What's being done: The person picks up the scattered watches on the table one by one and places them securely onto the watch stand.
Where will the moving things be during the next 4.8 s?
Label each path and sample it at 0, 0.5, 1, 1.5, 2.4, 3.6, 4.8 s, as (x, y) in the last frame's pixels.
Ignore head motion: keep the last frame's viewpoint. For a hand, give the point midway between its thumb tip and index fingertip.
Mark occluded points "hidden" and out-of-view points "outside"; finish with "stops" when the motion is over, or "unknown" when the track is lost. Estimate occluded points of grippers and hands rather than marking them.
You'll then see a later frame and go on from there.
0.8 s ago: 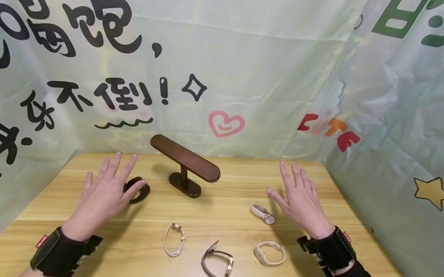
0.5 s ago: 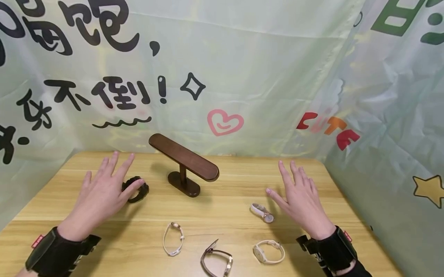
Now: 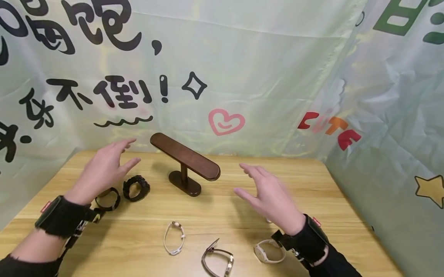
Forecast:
dark wooden T-shaped watch stand: (185, 162) (185, 162) (185, 161) (189, 161) (209, 163) (216, 163) (216, 164)
left hand: (140, 149) (154, 140) (157, 141) (158, 144) (170, 157) (176, 159) (183, 178)
right hand: (241, 178) (221, 175) (218, 174) (227, 171) (253, 164) (260, 161) (274, 216)

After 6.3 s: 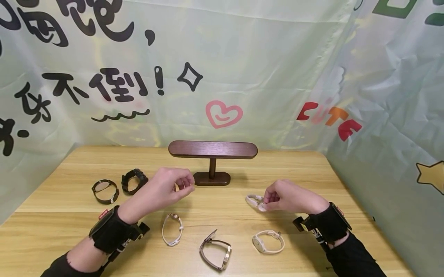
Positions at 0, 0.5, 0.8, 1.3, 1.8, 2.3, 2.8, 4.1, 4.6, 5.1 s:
white-strap watch with round rose-gold case: (257, 203) (247, 205) (238, 208) (228, 208) (226, 207) (225, 198) (223, 193) (223, 195) (221, 196) (219, 198)
left hand: (196, 190) (210, 201) (220, 209) (227, 212) (224, 214) (221, 208) (222, 206) (224, 200) stops
right hand: (268, 210) (259, 212) (251, 215) (239, 214) (234, 210) (234, 199) (233, 191) (232, 190) (230, 192) (227, 194)

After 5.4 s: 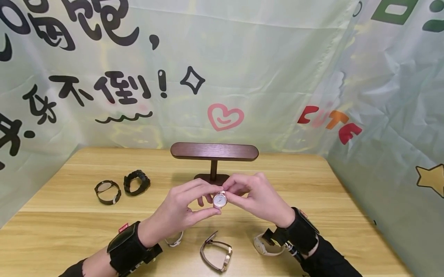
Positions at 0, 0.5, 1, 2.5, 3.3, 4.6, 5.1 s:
white-strap watch with round rose-gold case: (219, 200) (218, 200) (216, 197) (166, 151) (170, 148) (175, 150) (181, 150)
left hand: (225, 203) (224, 203) (221, 200) (171, 154) (174, 150) (179, 152) (186, 153)
right hand: (227, 196) (224, 195) (223, 193) (252, 157) (254, 154) stops

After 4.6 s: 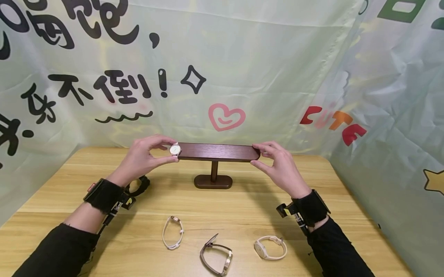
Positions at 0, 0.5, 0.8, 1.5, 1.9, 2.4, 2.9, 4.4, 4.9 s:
white-strap watch with round rose-gold case: (175, 150) (181, 151) (186, 151) (197, 152) (203, 153) (208, 152) stops
left hand: (179, 152) (186, 154) (191, 154) (202, 155) (208, 156) (213, 156) (215, 156) (213, 156) (207, 158)

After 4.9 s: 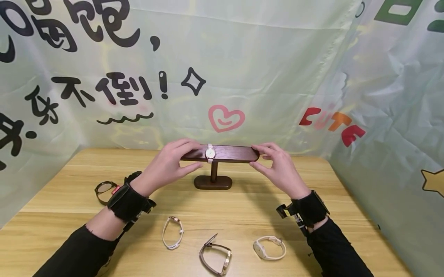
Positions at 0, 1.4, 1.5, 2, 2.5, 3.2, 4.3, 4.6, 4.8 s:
white-strap watch with round rose-gold case: (173, 232) (173, 232) (173, 232) (173, 233) (169, 233) (166, 230) (183, 198) (185, 197) (189, 198)
left hand: (207, 159) (177, 220) (176, 221) (171, 226) (169, 223) (171, 217) (187, 192) stops
right hand: (254, 156) (249, 161) (247, 163) (237, 176) (233, 182) (229, 188) (227, 190) (223, 194) (220, 197)

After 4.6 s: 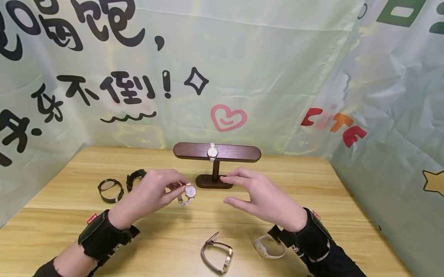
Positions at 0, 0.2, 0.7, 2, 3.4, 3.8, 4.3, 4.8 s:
white-strap watch with round rose-gold case: (187, 195) (191, 195) (201, 199) (213, 199) (214, 191) (214, 193) (220, 187) (235, 172)
left hand: (191, 188) (192, 189) (197, 195) (213, 213) (215, 202) (216, 204) (206, 191) (184, 158)
right hand: (225, 192) (222, 196) (213, 209) (221, 195) (214, 193) (215, 196) (222, 189) (239, 174)

